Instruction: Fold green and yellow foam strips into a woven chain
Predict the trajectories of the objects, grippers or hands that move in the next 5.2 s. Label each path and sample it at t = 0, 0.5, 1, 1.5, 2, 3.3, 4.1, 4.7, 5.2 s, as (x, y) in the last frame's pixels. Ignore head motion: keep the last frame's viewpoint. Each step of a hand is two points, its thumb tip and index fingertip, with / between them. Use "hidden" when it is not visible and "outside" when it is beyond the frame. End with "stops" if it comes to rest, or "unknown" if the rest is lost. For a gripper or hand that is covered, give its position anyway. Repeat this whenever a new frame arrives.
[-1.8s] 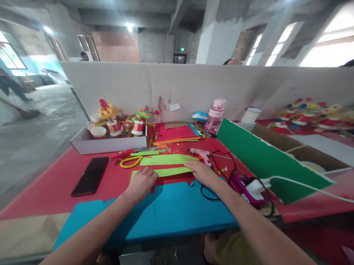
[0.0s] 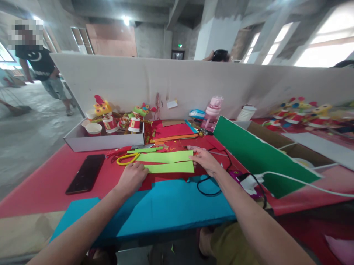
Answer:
lime green foam strip: (163, 169) (148, 173) (146, 173) (147, 172) (145, 174) (162, 166) (159, 170) stops
lime green foam strip: (165, 157) (157, 152) (156, 150) (158, 156) (158, 157) (162, 158) stops
left hand: (143, 173)/(144, 174) (167, 177)/(169, 167) (162, 169)/(163, 171) (161, 166)/(160, 170) (161, 169)/(160, 173) (141, 175)/(149, 165) (146, 173)/(148, 176) (143, 171)/(141, 176) (144, 171)/(141, 175)
right hand: (187, 157)/(189, 154) (168, 162)/(170, 161) (170, 157)/(170, 162) (167, 165)/(162, 157) (167, 166)/(164, 167) (184, 158)/(181, 148) (166, 171)/(163, 172) (175, 170)/(176, 174) (170, 168)/(172, 171)

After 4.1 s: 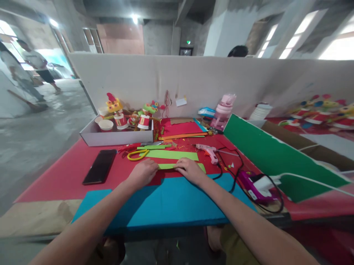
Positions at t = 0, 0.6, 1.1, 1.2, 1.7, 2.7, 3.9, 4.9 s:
lime green foam strip: (169, 166) (169, 167) (168, 167) (168, 167) (169, 167) (169, 169) (168, 158) (166, 142)
left hand: (156, 169)/(158, 172) (153, 167)/(151, 172) (154, 167)/(151, 171) (154, 166)/(150, 171) (154, 165)/(152, 169) (155, 167)/(153, 167) (160, 158)/(165, 152) (169, 142)/(166, 146)
right hand: (175, 168)/(172, 169) (184, 168)/(185, 171) (180, 166)/(181, 168) (179, 165)/(181, 168) (178, 165)/(182, 167) (178, 168)/(178, 164) (171, 162)/(172, 163) (178, 135)/(167, 137)

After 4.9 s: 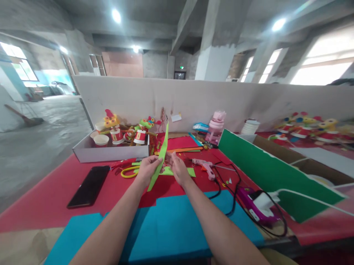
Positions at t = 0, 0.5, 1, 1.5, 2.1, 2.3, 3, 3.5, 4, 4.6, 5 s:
lime green foam strip: (161, 158) (166, 161) (167, 173) (166, 181) (169, 191) (173, 192) (175, 200) (175, 202) (176, 204) (176, 204) (170, 196)
left hand: (165, 158)/(162, 162) (168, 167)/(165, 170) (156, 158)/(159, 155) (159, 169)/(159, 168) (159, 165)/(157, 164) (160, 167)/(158, 166) (150, 166)/(151, 163) (154, 166)/(149, 167) (157, 168)/(152, 168) (156, 167)/(155, 163) (151, 158)/(148, 160)
right hand: (174, 151)/(163, 153) (168, 158)/(165, 158) (163, 164)/(163, 169) (158, 172)/(155, 178) (156, 177)/(154, 176) (158, 176)/(155, 173) (156, 177)/(152, 180) (154, 173)/(152, 177) stops

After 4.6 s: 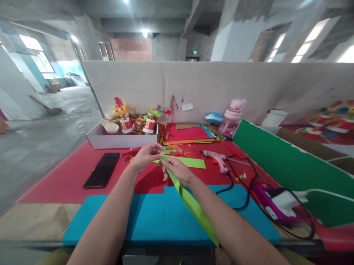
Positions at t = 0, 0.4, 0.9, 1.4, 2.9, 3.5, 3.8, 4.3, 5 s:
lime green foam strip: (184, 194) (178, 185) (162, 152) (162, 143) (167, 147) (175, 157) (175, 162) (177, 164) (180, 163)
left hand: (165, 156)/(163, 151) (160, 146)/(156, 149) (136, 135)/(133, 138) (130, 136)/(127, 140) (136, 137)/(136, 140) (150, 139)/(150, 142) (151, 140)/(151, 143) (153, 142)/(153, 146) (166, 154)/(166, 155)
right hand: (161, 161)/(160, 165) (160, 161)/(159, 166) (172, 161)/(172, 165) (187, 149)/(187, 146) (196, 138)/(202, 135) (155, 150)/(160, 155) (154, 151)/(159, 158) (158, 153)/(157, 159) (162, 154)/(163, 163)

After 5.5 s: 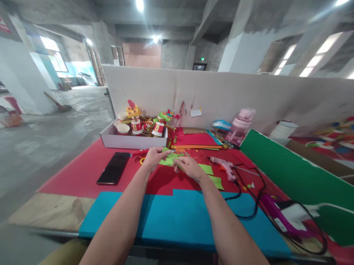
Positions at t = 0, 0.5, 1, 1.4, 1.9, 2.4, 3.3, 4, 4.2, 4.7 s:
lime green foam strip: (190, 169) (192, 167) (184, 161) stops
left hand: (173, 152)/(169, 158) (171, 155)/(171, 153) (169, 148)/(166, 152) (169, 148)/(166, 151) (169, 147)/(165, 152) (177, 156)/(171, 162) (164, 143)/(165, 146) (166, 146)/(163, 149) (157, 141)/(156, 143) (176, 155)/(171, 158)
right hand: (173, 159)/(173, 168) (175, 157)/(175, 166) (174, 159)/(178, 157) (176, 156)/(183, 161) (176, 156)/(182, 158) (175, 157)/(177, 160) (179, 156)/(179, 158) (173, 161)/(176, 163) (175, 160)/(178, 162) (176, 157)/(178, 160)

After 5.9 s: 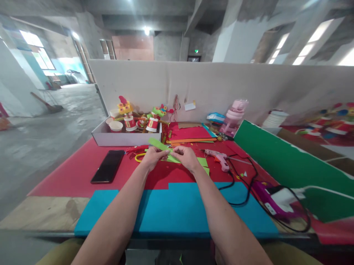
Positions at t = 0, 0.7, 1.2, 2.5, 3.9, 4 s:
lime green foam strip: (176, 155) (169, 147) (169, 148) (172, 152) (171, 153) (169, 149)
left hand: (171, 151)/(168, 153) (160, 142)/(158, 143) (160, 142)/(157, 143) (168, 147)/(166, 149) (169, 152)/(165, 155) (165, 147)/(161, 151)
right hand: (169, 152)/(171, 154) (174, 149)/(177, 152) (173, 149)/(181, 154) (168, 153)/(170, 157) (169, 153)/(172, 160) (176, 146)/(175, 150)

